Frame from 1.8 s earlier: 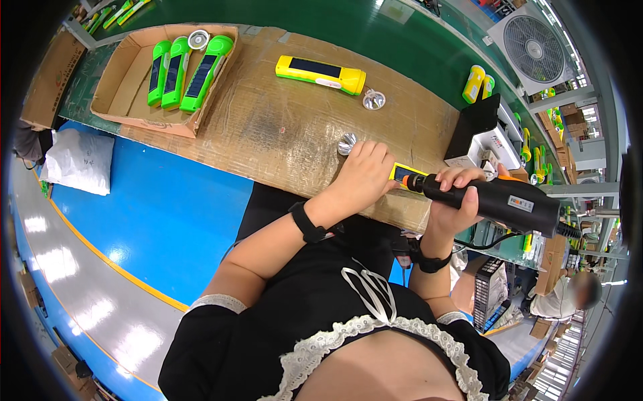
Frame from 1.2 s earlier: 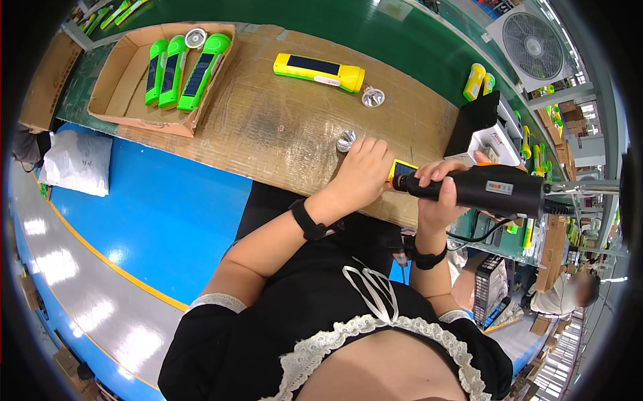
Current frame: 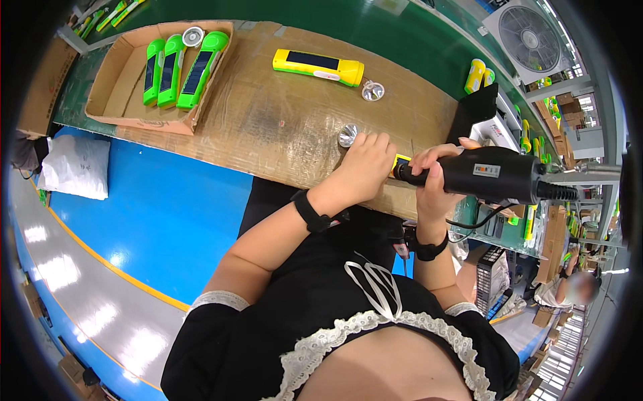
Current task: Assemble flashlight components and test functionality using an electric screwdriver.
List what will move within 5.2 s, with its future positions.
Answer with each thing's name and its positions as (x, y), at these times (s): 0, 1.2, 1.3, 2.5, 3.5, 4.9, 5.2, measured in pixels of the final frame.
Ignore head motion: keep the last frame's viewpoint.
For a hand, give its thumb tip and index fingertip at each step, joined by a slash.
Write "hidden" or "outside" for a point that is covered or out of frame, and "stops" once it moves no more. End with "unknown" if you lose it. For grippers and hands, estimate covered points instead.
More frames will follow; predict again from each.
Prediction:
black electric screwdriver: (472, 173) (535, 151) (533, 153) (461, 111) (546, 182) (535, 145) (521, 207)
yellow solar flashlight: (396, 164) (393, 164) (391, 164) (391, 162) (401, 97) (445, 61) (445, 61)
yellow solar flashlight: (318, 67) (318, 67) (318, 67) (318, 67) (318, 67) (378, 180) (389, 192)
left hand: (381, 175)/(389, 154) (371, 173)/(388, 149) (371, 173)/(387, 149) (369, 171)/(382, 145) (406, 124)/(397, 100) (368, 173)/(386, 161) (374, 179)/(389, 165)
right hand: (428, 159)/(460, 137) (523, 139)/(537, 130) (522, 143)/(534, 130) (417, 119)/(436, 95) (536, 163)/(551, 164) (522, 137)/(532, 130) (508, 192)/(527, 175)

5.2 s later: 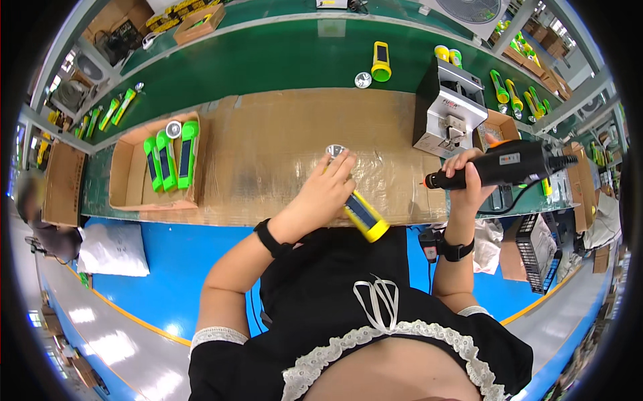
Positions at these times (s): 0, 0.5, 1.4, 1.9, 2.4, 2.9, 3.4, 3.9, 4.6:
black electric screwdriver: (494, 166) (502, 107) (486, 187) (464, 172) (508, 156) (504, 104) (505, 141) (476, 94) (489, 90)
yellow solar flashlight: (357, 208) (370, 184) (372, 185) (367, 182) (372, 182) (369, 185) (365, 186) stops
left hand: (348, 200)/(356, 183) (372, 198)/(370, 171) (376, 197)/(372, 170) (374, 195)/(367, 167) (375, 194)/(369, 167) (398, 198)/(396, 174) (396, 198)/(396, 175) (393, 200)/(393, 178) (393, 202)/(393, 179)
right hand: (469, 160)/(490, 131) (482, 97)/(503, 86) (463, 177)/(487, 152) (434, 165)/(457, 147) (483, 144)/(493, 136) (478, 98)/(493, 93) (475, 130)/(502, 111) (460, 100)/(468, 84) (464, 92)/(477, 89)

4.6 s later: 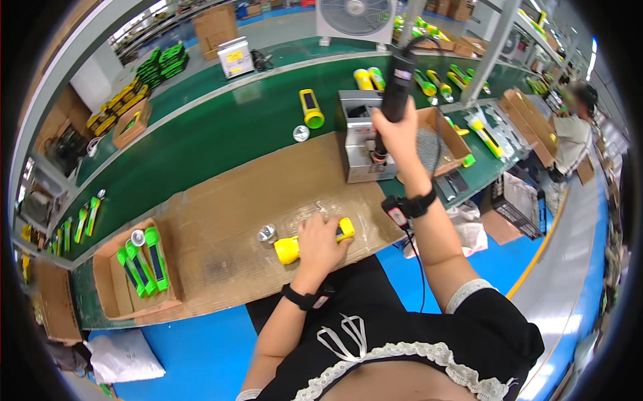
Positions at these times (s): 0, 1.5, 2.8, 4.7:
black electric screwdriver: (395, 98) (382, 162) (401, 101) (442, 142)
left hand: (350, 238)/(341, 218) (351, 234)/(341, 217) (312, 243)/(301, 222) (302, 248)/(297, 224)
right hand: (372, 112)/(384, 102) (355, 180)/(361, 148) (381, 110)/(387, 83) (409, 133)/(437, 113)

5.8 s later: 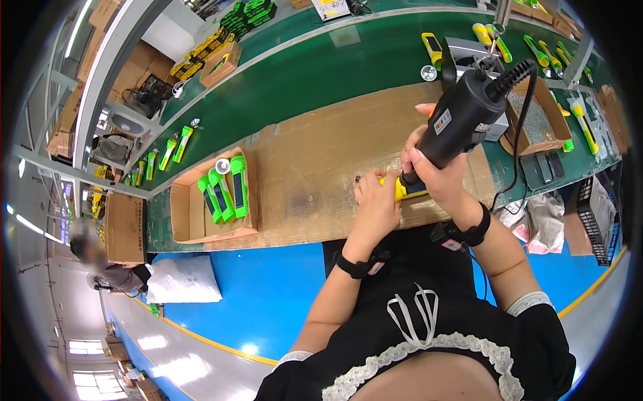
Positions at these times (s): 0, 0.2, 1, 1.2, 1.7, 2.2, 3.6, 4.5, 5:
black electric screwdriver: (454, 125) (453, 120) (419, 108) (404, 105) (530, 142) (488, 139) hidden hidden hidden
yellow solar flashlight: (410, 187) (411, 186) (411, 180) (410, 179) (375, 131) (396, 54) stops
green solar flashlight: (182, 143) (182, 143) (182, 143) (182, 143) (182, 143) (182, 143) (193, 141) (188, 149) (190, 170)
green solar flashlight: (167, 154) (167, 154) (167, 154) (167, 154) (167, 154) (167, 154) (167, 154) (170, 157) (171, 178)
green solar flashlight: (151, 165) (151, 165) (151, 165) (151, 165) (151, 165) (151, 165) (151, 165) (151, 165) (163, 157)
left hand: (397, 201)/(395, 173) (398, 200)/(395, 173) (397, 197)/(395, 169) (396, 195)/(392, 168) (390, 165)/(371, 153) (321, 171)/(305, 153) (195, 298)/(196, 300) (160, 177)/(154, 178) (161, 162)/(153, 165)
right hand: (410, 151)/(419, 107) (411, 145)/(421, 103) (392, 139)/(395, 105) (383, 137)/(385, 106) (485, 150)/(510, 105) (457, 149)/(478, 111) (187, 151)/(195, 141) (184, 169)/(191, 157) (183, 192)/(196, 183)

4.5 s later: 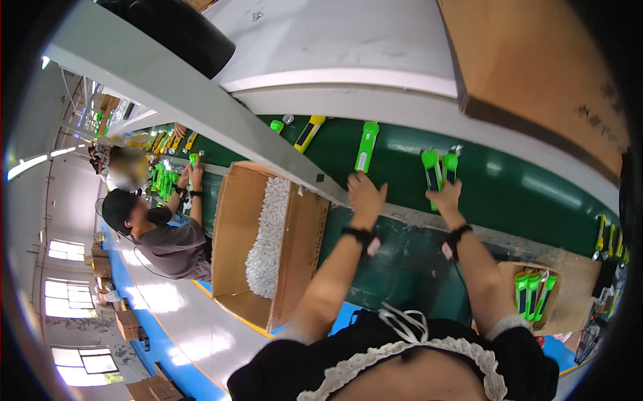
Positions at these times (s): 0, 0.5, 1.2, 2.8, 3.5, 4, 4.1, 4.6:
green solar flashlight: (450, 172) (455, 212) (554, 256) (586, 300) stops
green solar flashlight: (432, 174) (437, 216) (537, 265) (578, 299) (586, 309) (585, 318) (587, 318) (590, 322)
green solar flashlight: (367, 146) (330, 118) (485, 219) (567, 292) (573, 297) stops
yellow solar flashlight: (309, 133) (312, 124) (458, 214) (565, 294) stops
left hand: (383, 184)/(364, 175) (318, 120)/(299, 118) (479, 245)/(469, 228) (558, 303)/(562, 286) (579, 309)/(587, 302) (570, 322)/(578, 312) (572, 322)/(580, 312) (577, 321)/(583, 312)
right hand: (428, 193)/(441, 180) (437, 238)/(450, 229) (535, 277)/(539, 266) (578, 322)/(582, 318) unknown

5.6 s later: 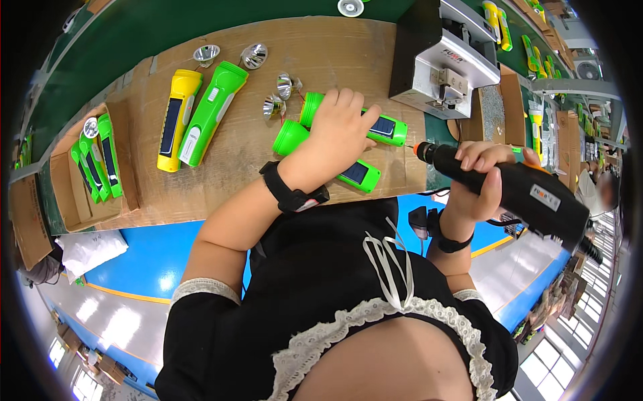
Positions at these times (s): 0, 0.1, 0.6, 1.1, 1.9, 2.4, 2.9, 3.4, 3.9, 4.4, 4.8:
black electric screwdriver: (510, 187) (509, 189) (493, 166) (549, 140) (511, 148) (495, 118) (493, 124) (536, 98) (480, 178) (459, 165) (445, 162)
green solar flashlight: (356, 120) (356, 121) (356, 121) (355, 121) (355, 123) (355, 124) (355, 122) (332, 128) (357, 121) stops
left hand: (369, 143)/(376, 112) (369, 144)/(376, 112) (368, 143)/(375, 112) (370, 142)/(374, 112) (367, 141)/(376, 112) (366, 141)/(374, 112) (364, 141)/(372, 112) (309, 135)/(314, 104) (340, 137)/(342, 105) (346, 139)/(344, 106) (346, 143)/(344, 107)
right hand: (493, 170)/(533, 146) (488, 171)/(529, 146) (449, 145)/(483, 122) (537, 112)/(573, 106) (487, 125)/(523, 103) (462, 99)/(492, 82) (461, 112)/(492, 87) (516, 75)/(542, 64) (439, 159)/(492, 104) (424, 155)/(481, 97) (396, 152)/(455, 99)

